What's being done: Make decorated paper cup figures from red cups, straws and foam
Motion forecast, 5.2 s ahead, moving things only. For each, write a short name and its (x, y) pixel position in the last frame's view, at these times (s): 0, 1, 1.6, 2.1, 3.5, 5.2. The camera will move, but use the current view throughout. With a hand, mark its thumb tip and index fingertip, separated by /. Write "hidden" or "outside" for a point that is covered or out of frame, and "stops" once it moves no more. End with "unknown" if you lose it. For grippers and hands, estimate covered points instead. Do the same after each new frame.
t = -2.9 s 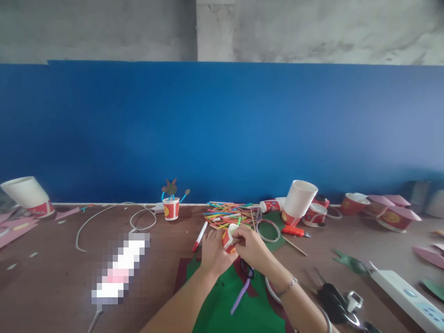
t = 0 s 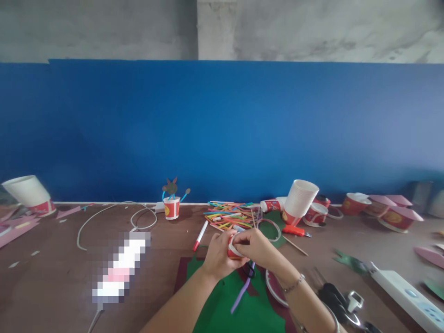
left hand: (209, 258)/(205, 233) (210, 264)/(207, 238) (208, 260)/(204, 240) stops

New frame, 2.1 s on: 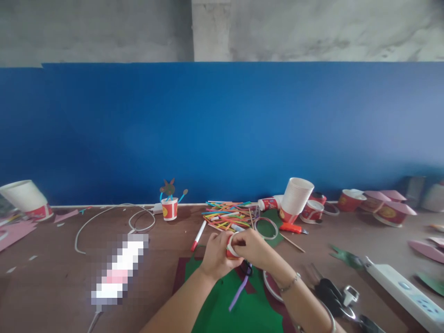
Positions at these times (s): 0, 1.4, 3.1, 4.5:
red paper cup with green straws: (232, 248) (231, 245) (230, 246) (222, 230)
left hand: (205, 257)/(203, 241) (203, 254)/(201, 239) (204, 255)/(202, 241) (197, 238)/(190, 222)
right hand: (205, 250)/(204, 256) (204, 249)/(197, 254) (202, 248)/(198, 255) (199, 229)/(196, 227)

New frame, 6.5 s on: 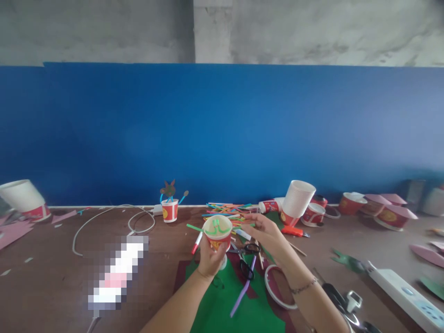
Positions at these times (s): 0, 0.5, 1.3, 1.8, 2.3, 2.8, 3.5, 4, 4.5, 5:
red paper cup with green straws: (217, 232) (211, 229) (227, 237) (228, 242) (236, 253) (223, 232) (230, 238) (218, 228) (218, 228) (230, 235)
left hand: (191, 241)/(183, 225) (191, 234)/(172, 217) (200, 248)/(189, 224) (203, 252)/(189, 225) (210, 267)/(202, 232) (194, 241)/(183, 221) (201, 248)/(192, 226) (194, 234)/(178, 219) (193, 233)/(174, 216) (208, 246)/(187, 217)
right hand: (207, 223)/(208, 217) (194, 233)/(187, 230) (196, 237)/(195, 236) (205, 224)/(202, 227) (204, 236)/(207, 244) (207, 224)/(202, 219) (200, 230)/(204, 245) (214, 217)/(210, 213) (204, 223)/(203, 220) (207, 218)/(201, 223)

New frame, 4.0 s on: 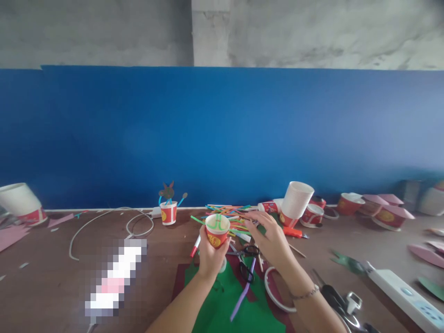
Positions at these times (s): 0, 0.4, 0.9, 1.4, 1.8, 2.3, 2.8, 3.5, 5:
red paper cup with green straws: (217, 230) (217, 230) (230, 237) (235, 249) (241, 264) (246, 266) (242, 263) (237, 269) (235, 251)
left hand: (193, 236)/(177, 221) (193, 235)/(174, 219) (208, 249)/(186, 219) unknown
right hand: (213, 219)/(209, 215) (204, 225)/(202, 222) (206, 220)/(200, 225) (211, 225)/(206, 235) (208, 228)/(206, 238) (208, 231)/(203, 235) (209, 228)/(203, 212) (198, 232)/(203, 238) (192, 248)/(201, 211)

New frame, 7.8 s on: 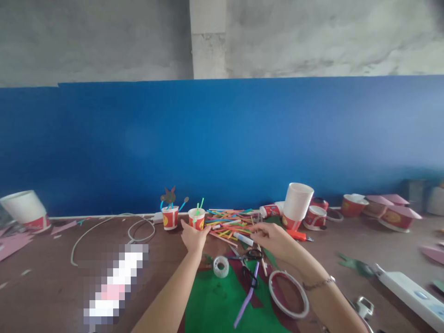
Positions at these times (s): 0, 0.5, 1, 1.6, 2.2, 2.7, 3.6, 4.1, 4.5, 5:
small clear tape roll: (221, 266) (221, 266) (220, 265) (227, 248) (246, 241) (239, 246) (239, 280) (292, 234) (289, 231) (278, 221)
small dark green foam piece: (273, 221) (273, 221) (273, 221) (273, 221) (273, 221) (273, 221) (273, 221) (273, 221) (271, 234) (274, 205)
left hand: (173, 224)/(145, 218) (167, 216)/(163, 214) (162, 222)/(157, 218) outside/(205, 302) (210, 298)/(215, 275) (191, 324)/(212, 291) (185, 265)/(189, 243) (209, 303)/(201, 256) (211, 306)/(213, 274) (204, 301)/(216, 281)

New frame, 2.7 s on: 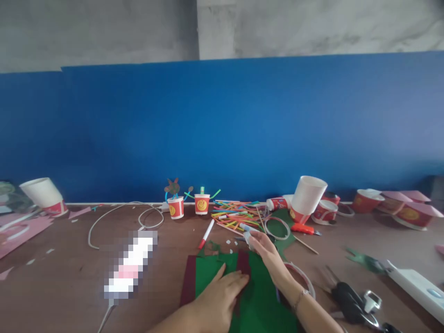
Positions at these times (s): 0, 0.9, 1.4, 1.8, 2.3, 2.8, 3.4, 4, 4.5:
small clear tape roll: (248, 239) (246, 270) (307, 230) (303, 227) (291, 217) (309, 214) (257, 262) (243, 276) (237, 271)
small dark green foam piece: (280, 229) (280, 229) (280, 229) (288, 231) (296, 202) (308, 194) (251, 290) (241, 294) (242, 297)
left hand: (199, 306)/(219, 279) (193, 253)/(197, 233) (216, 289)/(208, 245) (218, 291)/(221, 263) (211, 287)/(223, 270) (206, 285)/(221, 268) (193, 278)/(202, 261) (182, 281)/(192, 270) (204, 279)/(205, 258)
right hand: (217, 235)/(216, 231) (213, 274)/(203, 245) (266, 219)/(258, 221) (263, 212)/(257, 216) (245, 209)/(254, 201) (262, 205)/(271, 196) (212, 248)/(209, 255) (210, 286)/(198, 257) (207, 264)/(204, 248)

